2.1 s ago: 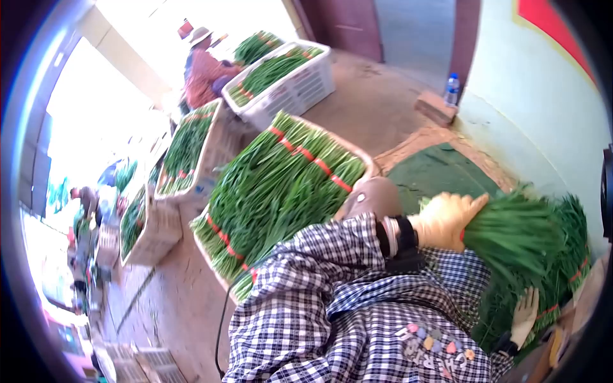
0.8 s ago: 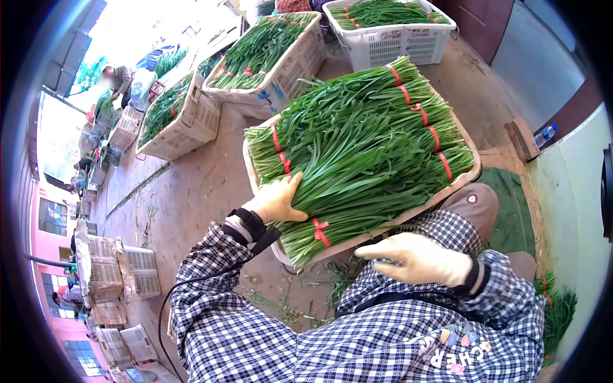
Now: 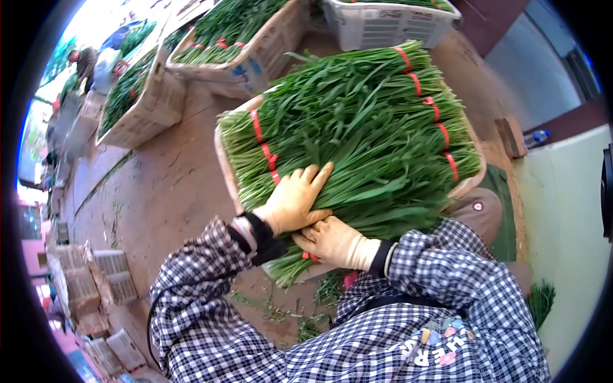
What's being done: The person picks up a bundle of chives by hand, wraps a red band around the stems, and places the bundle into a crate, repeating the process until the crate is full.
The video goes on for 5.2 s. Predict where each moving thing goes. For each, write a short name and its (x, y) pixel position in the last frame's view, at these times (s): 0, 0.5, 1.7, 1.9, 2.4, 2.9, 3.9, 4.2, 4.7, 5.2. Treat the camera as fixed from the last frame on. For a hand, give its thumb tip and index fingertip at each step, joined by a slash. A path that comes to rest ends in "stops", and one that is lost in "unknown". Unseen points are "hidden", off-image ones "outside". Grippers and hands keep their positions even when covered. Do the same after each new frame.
chive bundle with red band: (345, 189) (332, 184) stops
chive bundle with red band: hidden hidden (440, 378) (440, 378) (440, 378) (440, 378) (444, 375) (439, 375) outside (543, 332)
left hand: (326, 213)/(328, 160) (320, 248)/(307, 186) (450, 241)/(464, 206) (511, 254)/(528, 230) (511, 269)/(526, 260) (509, 270)/(520, 264) (512, 244)/(515, 242) (512, 263)/(514, 255) (530, 286)/(538, 285) (532, 322)/(526, 322)
right hand: (313, 250)/(299, 237) (360, 234)/(333, 221) (546, 280)/(550, 273) (515, 298)/(516, 297) (513, 308)/(515, 309) (454, 357)/(454, 360) (446, 374)/(445, 375) (445, 379)/(442, 382) outside unknown

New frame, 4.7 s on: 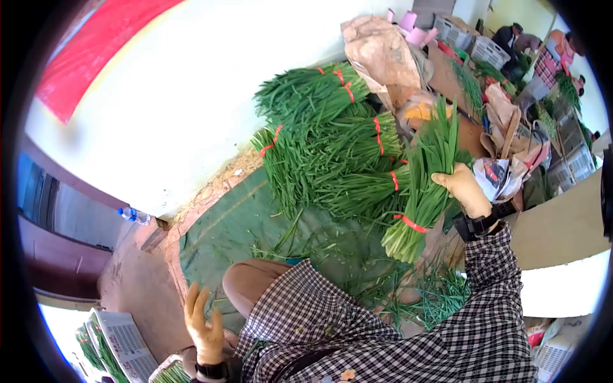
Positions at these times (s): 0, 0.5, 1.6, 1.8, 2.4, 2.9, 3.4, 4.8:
chive bundle with red band: (426, 187) (239, 268) (184, 313) (185, 304) (170, 318) (182, 311) (201, 298) (247, 286)
left hand: (215, 312)/(206, 292) (241, 306)/(257, 281) (183, 342)/(195, 318) (191, 337)/(197, 316) (166, 341)/(165, 326) (184, 334)/(182, 322) (194, 326)/(192, 316) (230, 319)/(224, 306)
right hand: (434, 175)/(439, 179) (206, 313)/(200, 248) outside (221, 338)/(211, 319) (173, 317)/(172, 303) (194, 347)/(196, 306) (241, 375)/(219, 363) (321, 285)/(330, 265)

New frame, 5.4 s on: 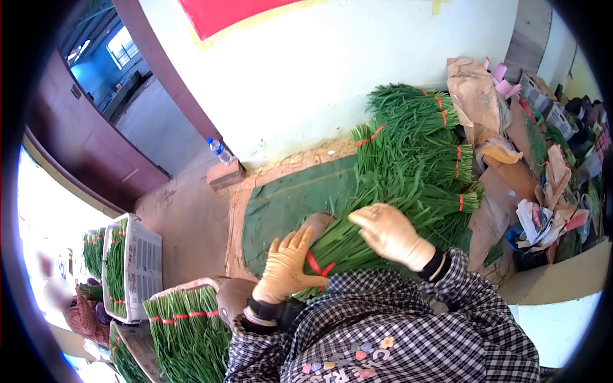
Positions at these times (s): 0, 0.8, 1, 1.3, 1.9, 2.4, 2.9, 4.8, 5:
chive bundle with red band: (354, 237) (345, 232) (349, 235) (324, 232) (306, 230) (323, 221) (135, 340) hidden hidden
left hand: (327, 283)/(309, 227) (334, 282)/(309, 243) (335, 287)/(309, 246) (312, 253)/(323, 256) (297, 253)/(318, 253) (316, 265)/(323, 254) (166, 356)/(154, 337) unknown
right hand: (363, 229)/(353, 214) (363, 243)/(368, 244) (409, 222)/(408, 208) (357, 279)/(345, 249) (329, 264)/(328, 254) (345, 243)/(350, 240) (249, 305)/(246, 293) unknown

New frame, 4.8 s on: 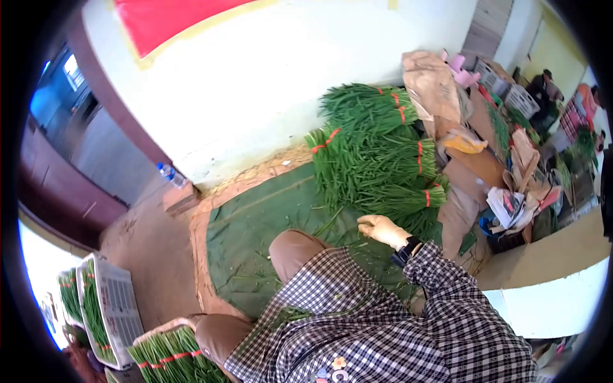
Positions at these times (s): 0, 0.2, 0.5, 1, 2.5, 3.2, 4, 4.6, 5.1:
chive bundle with red band: (402, 199) (402, 199) (402, 199) (403, 207) (245, 263) (229, 287) (220, 240) (236, 235) (245, 235)

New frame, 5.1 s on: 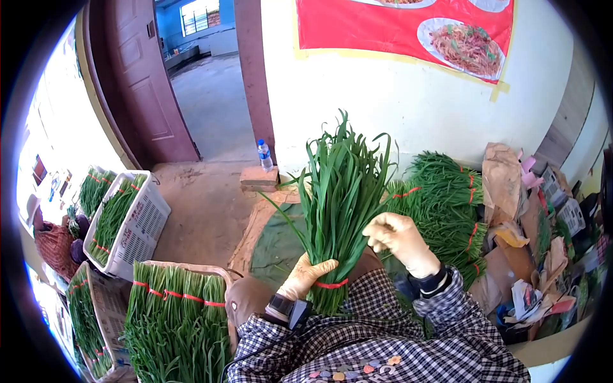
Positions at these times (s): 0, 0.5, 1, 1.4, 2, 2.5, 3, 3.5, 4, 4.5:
chive bundle with red band: (338, 225) (351, 226) (357, 226) (371, 228) (381, 242) (380, 255) (383, 262) (387, 258) (385, 258) (382, 257)
left hand: (335, 261)/(335, 247) (344, 265)/(344, 251) (350, 265)/(346, 249) (362, 266)/(355, 244) (365, 273)/(354, 240) (347, 278)/(359, 246) (348, 279)/(369, 248) (348, 274)/(367, 249) (349, 270)/(367, 250) (346, 277)/(363, 247)
right hand: (374, 227)/(375, 225) (374, 227)/(374, 210) (393, 221)/(388, 229) (399, 217)/(399, 205) (392, 223)/(394, 225) (447, 274)/(441, 281) (422, 248)/(419, 242) (407, 244)/(409, 245) (427, 254)/(425, 247) (430, 263)/(427, 261)

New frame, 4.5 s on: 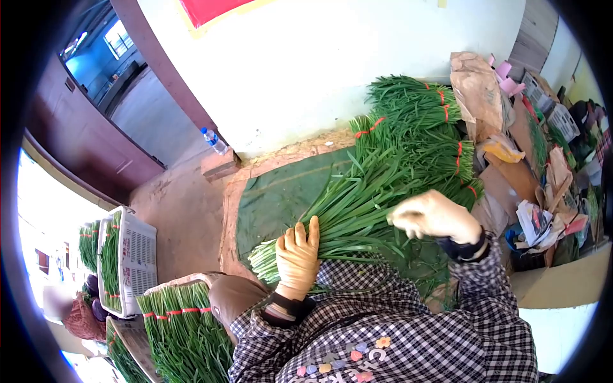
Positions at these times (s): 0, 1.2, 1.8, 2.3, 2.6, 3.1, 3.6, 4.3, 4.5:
chive bundle with red band: (342, 218) (337, 218) (235, 209) (232, 225) (239, 222) (296, 208) (144, 274) outside outside
left hand: (310, 251)/(313, 216) (313, 253)/(307, 213) (238, 227)/(254, 213) (234, 234)/(236, 220) (224, 235)/(231, 222) (295, 292)/(280, 231) (173, 316)/(146, 290) outside outside
right hand: (394, 220)/(392, 217) (365, 261)/(358, 262) (319, 204)/(315, 173) (217, 212)/(223, 191) (253, 188)/(248, 184) (302, 186)/(297, 172) (294, 216)/(284, 202) (204, 272)/(205, 267) (193, 292)/(195, 286)

